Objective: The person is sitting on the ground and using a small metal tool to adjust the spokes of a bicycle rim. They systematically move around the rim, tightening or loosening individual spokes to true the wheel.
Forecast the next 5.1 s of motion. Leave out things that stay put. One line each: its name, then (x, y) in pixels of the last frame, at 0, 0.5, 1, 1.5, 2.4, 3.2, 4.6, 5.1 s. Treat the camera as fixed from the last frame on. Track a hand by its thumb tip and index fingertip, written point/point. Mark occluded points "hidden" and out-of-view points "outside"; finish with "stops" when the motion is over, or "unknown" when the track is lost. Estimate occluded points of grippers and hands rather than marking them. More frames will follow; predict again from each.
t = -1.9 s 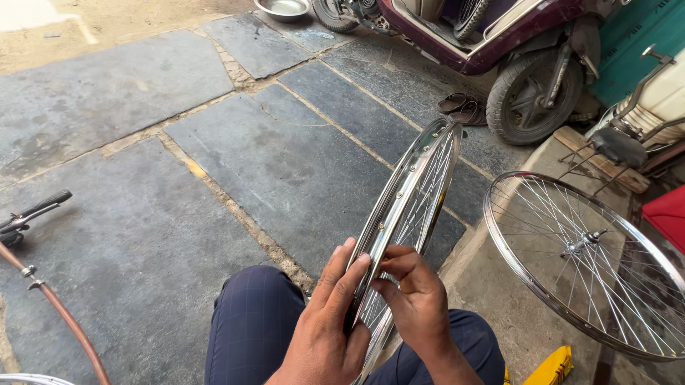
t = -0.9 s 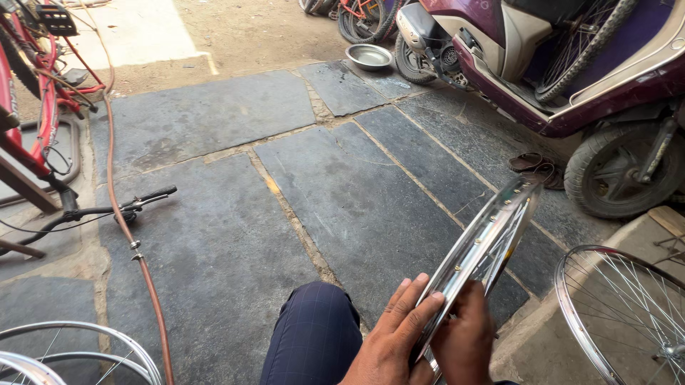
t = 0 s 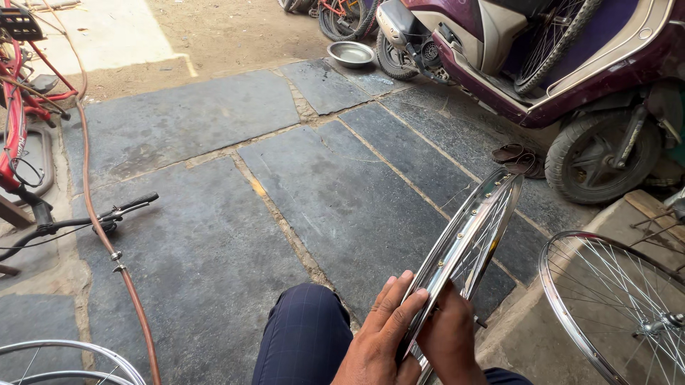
chrome spoked bicycle wheel: (462, 262) (468, 269) (462, 269) (453, 268) (450, 257) (447, 271) (438, 268) (436, 269)
left hand: (402, 354)/(422, 294) (401, 351)/(421, 294) (398, 349)/(416, 295) (392, 349)/(406, 297) (390, 357)/(406, 305) (393, 338)/(413, 270) (383, 331)/(399, 271) (382, 333)/(398, 273)
right hand: (418, 293)/(424, 283) (415, 305)/(416, 291) (407, 315)/(410, 293) (400, 316)/(403, 291) (427, 287)/(418, 279) (440, 247)/(445, 239) (407, 282)/(413, 259) (408, 287)/(411, 265)

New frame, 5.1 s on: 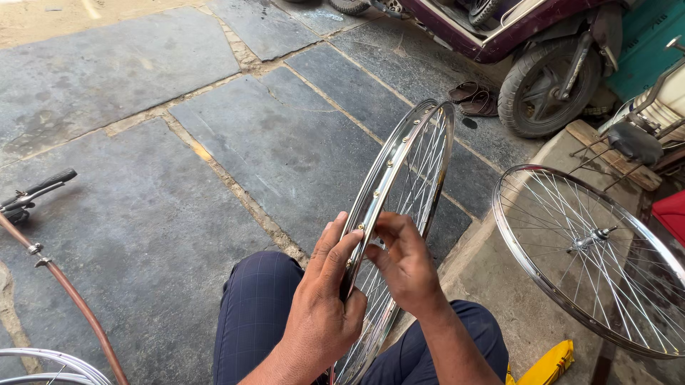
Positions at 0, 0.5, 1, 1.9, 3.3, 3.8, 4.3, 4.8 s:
left hand: (347, 294)/(358, 232) (348, 293)/(355, 231) (347, 295)/(357, 233) (355, 308)/(370, 244) (352, 314)/(339, 238) (351, 314)/(339, 239) (353, 315)/(342, 240) (349, 313)/(363, 250)
right hand: (369, 244)/(371, 221) (371, 245)/(373, 219) (364, 248)/(370, 216) (374, 234)/(385, 229) (353, 244)/(354, 227) (360, 242)/(367, 234) (357, 242)/(354, 227) (369, 237)/(378, 239)

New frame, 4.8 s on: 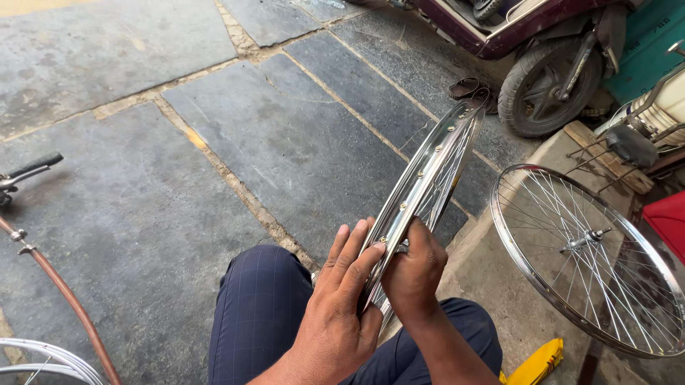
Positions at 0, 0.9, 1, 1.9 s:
small metal spoke wrench: (402, 248) (408, 252) (404, 246) (410, 262)
left hand: (361, 307)/(378, 245) (365, 304)/(359, 232) (360, 302)/(356, 227) (359, 309)/(360, 242)
right hand: (382, 232)/(391, 233) (390, 262)/(378, 235) (380, 243)/(388, 223) (385, 250)/(397, 244)

